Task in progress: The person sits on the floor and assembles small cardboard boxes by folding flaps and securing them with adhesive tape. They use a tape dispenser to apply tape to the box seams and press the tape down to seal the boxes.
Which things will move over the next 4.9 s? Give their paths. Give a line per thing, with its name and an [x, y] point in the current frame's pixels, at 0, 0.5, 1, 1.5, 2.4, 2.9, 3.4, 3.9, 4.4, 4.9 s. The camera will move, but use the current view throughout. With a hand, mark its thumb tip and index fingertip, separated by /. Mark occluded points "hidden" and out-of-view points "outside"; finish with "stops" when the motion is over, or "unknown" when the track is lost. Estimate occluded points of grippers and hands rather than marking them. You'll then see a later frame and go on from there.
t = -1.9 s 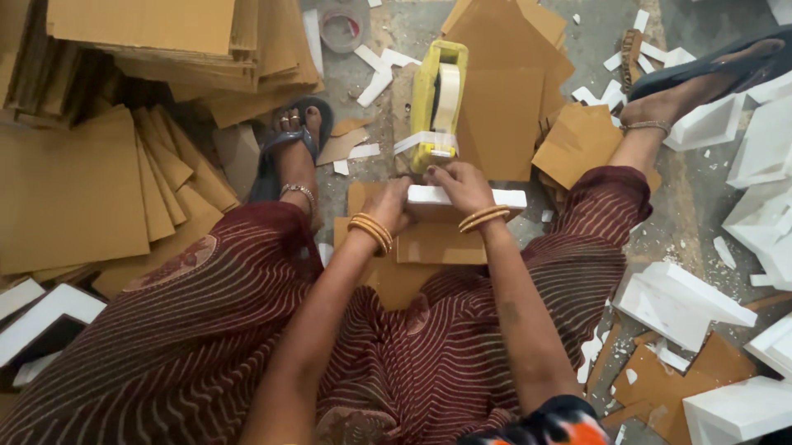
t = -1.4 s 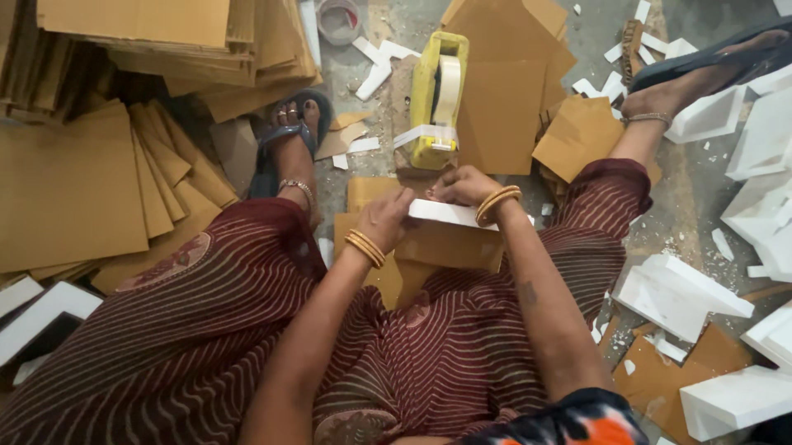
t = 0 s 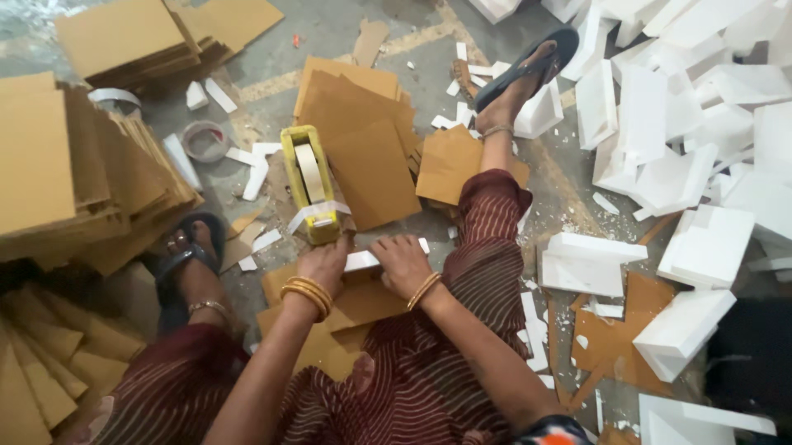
cardboard-covered foam corner piece: [371, 282] [372, 284] [372, 286] [375, 282] [379, 252] [452, 215] [465, 196] [429, 162] hidden hidden
white L-shaped foam piece: [588, 263] [588, 263] [588, 263] [588, 263] [588, 263] [588, 263] [588, 263] [588, 263] [588, 263] [558, 269]
left hand: [334, 274]/[343, 241] [340, 281]/[349, 233] [334, 279]/[338, 252] [343, 265]/[353, 236] [317, 236]/[297, 177] [229, 337]/[219, 297] [271, 379]/[276, 317] [266, 376]/[267, 321] [253, 381]/[257, 338] [286, 332]/[280, 316]
right hand: [388, 274]/[374, 250] [387, 275]/[375, 252] [388, 276]/[375, 252] [387, 268]/[373, 250] [425, 250]/[424, 223] [489, 256]/[480, 247] [483, 261]/[466, 252] [444, 222]/[444, 204] [348, 254]/[343, 231] [581, 263]/[595, 253]

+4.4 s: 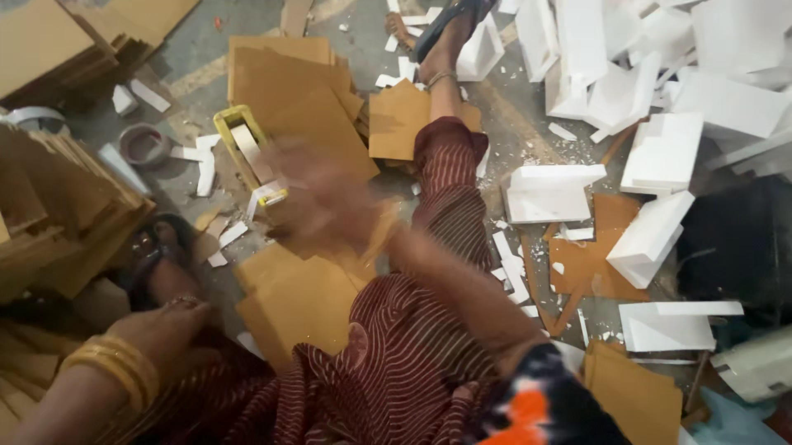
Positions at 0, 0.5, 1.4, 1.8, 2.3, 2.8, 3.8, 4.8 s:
white L-shaped foam piece: [552, 193] [506, 194] [271, 337] [272, 317] [280, 305] [286, 334] [268, 293] [265, 265]
brown cardboard backing sheet: [301, 303] [301, 303] [272, 287] [278, 254] [283, 243] [258, 268] [245, 268] [256, 228]
left hand: [217, 356]/[213, 315] [249, 307]/[241, 294] [241, 309]/[211, 302] [247, 247]/[236, 234] [250, 272]/[249, 272] [236, 245]/[236, 236] [278, 253]/[272, 244] [243, 269]/[214, 250]
right hand: [284, 211]/[275, 189] [527, 181]/[539, 169] [311, 311]/[284, 291] [318, 297]/[282, 280] [319, 281]/[295, 258] [312, 308]/[277, 293] [285, 268]/[257, 252] [287, 248]/[287, 202]

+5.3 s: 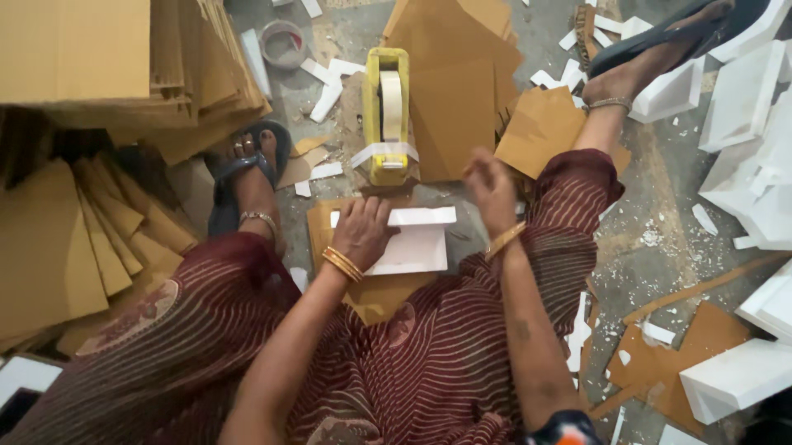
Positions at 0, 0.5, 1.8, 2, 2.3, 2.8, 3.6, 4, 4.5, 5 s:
white L-shaped foam piece: [402, 239] [403, 238] [403, 238] [403, 239] [403, 239] [401, 239] [356, 261] [377, 237] [397, 206] [391, 210]
small creased cardboard sheet: [540, 130] [540, 130] [499, 120] [498, 119] [496, 121] [500, 112] [406, 247] [403, 242] [390, 241] [387, 244]
large flat cardboard sheet: [454, 121] [468, 110] [448, 72] stops
left hand: [398, 231]/[385, 205] [397, 232]/[386, 205] [396, 231]/[384, 205] [397, 231]/[385, 205] [398, 231]/[385, 207] [395, 231]/[384, 207] [387, 209]/[389, 195] [385, 214]/[386, 195] [393, 220]/[387, 193] [378, 229]/[371, 203]
right hand: [468, 174]/[474, 155] [495, 137]/[503, 122] [487, 174]/[507, 137] [482, 172]/[503, 135] [489, 168]/[502, 136] [500, 153]/[506, 134] [421, 276]/[404, 250] [412, 280]/[401, 244] [377, 275]/[385, 230] [433, 230]/[429, 220]

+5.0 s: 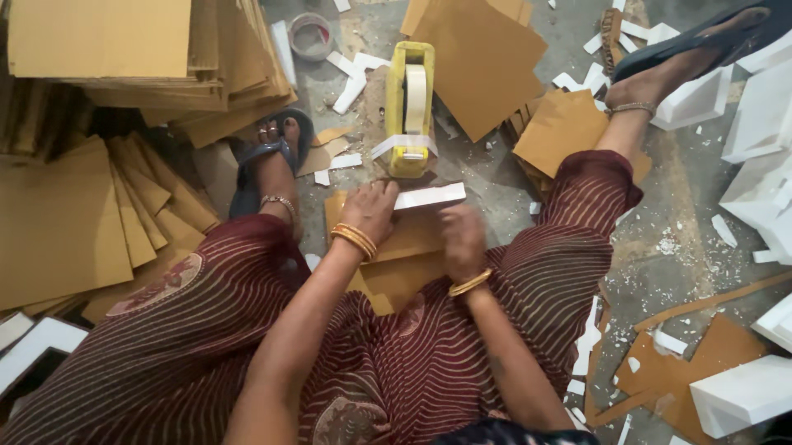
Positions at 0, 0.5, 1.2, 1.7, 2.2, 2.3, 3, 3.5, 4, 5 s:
white L-shaped foam piece: [408, 199] [409, 198] [401, 201] [399, 197] [379, 193] [381, 201] [389, 196] [389, 196] [392, 196] [397, 208]
left hand: [393, 217]/[389, 190] [398, 215]/[390, 191] [367, 219]/[354, 192] [356, 220]/[349, 189] [392, 211]/[383, 185] [390, 210]/[382, 184] [390, 202]/[388, 190] [399, 211]/[391, 186] [388, 207]/[389, 191] [394, 219]/[399, 198]
right hand: [450, 222]/[446, 212] [428, 216]/[453, 180] [428, 216]/[457, 185] [425, 216]/[450, 189] [415, 211]/[431, 180] [436, 205]/[438, 174] [431, 214]/[428, 215] [428, 210]/[428, 215] [441, 212]/[449, 205] [437, 202]/[435, 201]

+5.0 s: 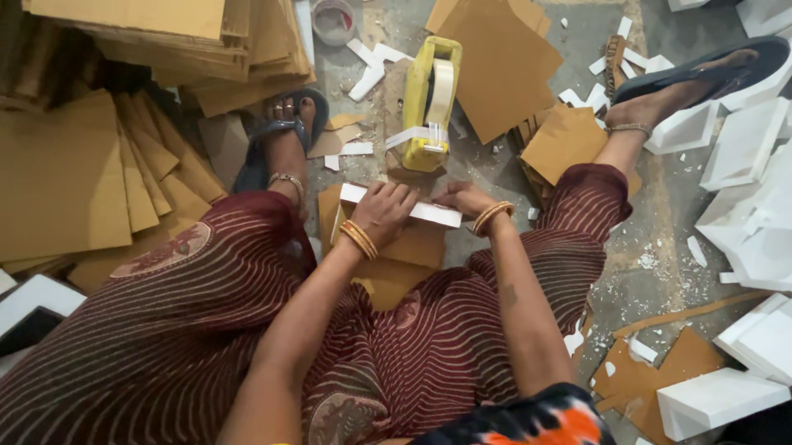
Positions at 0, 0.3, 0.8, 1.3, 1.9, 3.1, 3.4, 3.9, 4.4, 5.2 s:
white L-shaped foam piece: [403, 206] [406, 210] [448, 211] [447, 207] [463, 200] [460, 209] [459, 214] [456, 218] [481, 180] [383, 197]
small creased cardboard sheet: [406, 242] [406, 248] [430, 239] [438, 240] [460, 234] [441, 240] [446, 244] [449, 247] [473, 224] [401, 230]
left hand: [403, 216]/[411, 196] [405, 216]/[415, 198] [392, 207]/[404, 184] [399, 211]/[405, 189] [414, 209]/[418, 185] [406, 216]/[407, 189] [415, 219]/[410, 199] [414, 221]/[413, 201] [459, 212]/[442, 158] [401, 200]/[405, 181]
right hand: [441, 204]/[439, 204] [454, 200]/[456, 196] [496, 234]/[485, 202] [443, 147]/[438, 149] [427, 218]/[424, 214] [431, 182]/[431, 180] [435, 195]/[434, 195] [449, 191]/[457, 178] [507, 223]/[518, 205] [474, 177]/[467, 174]

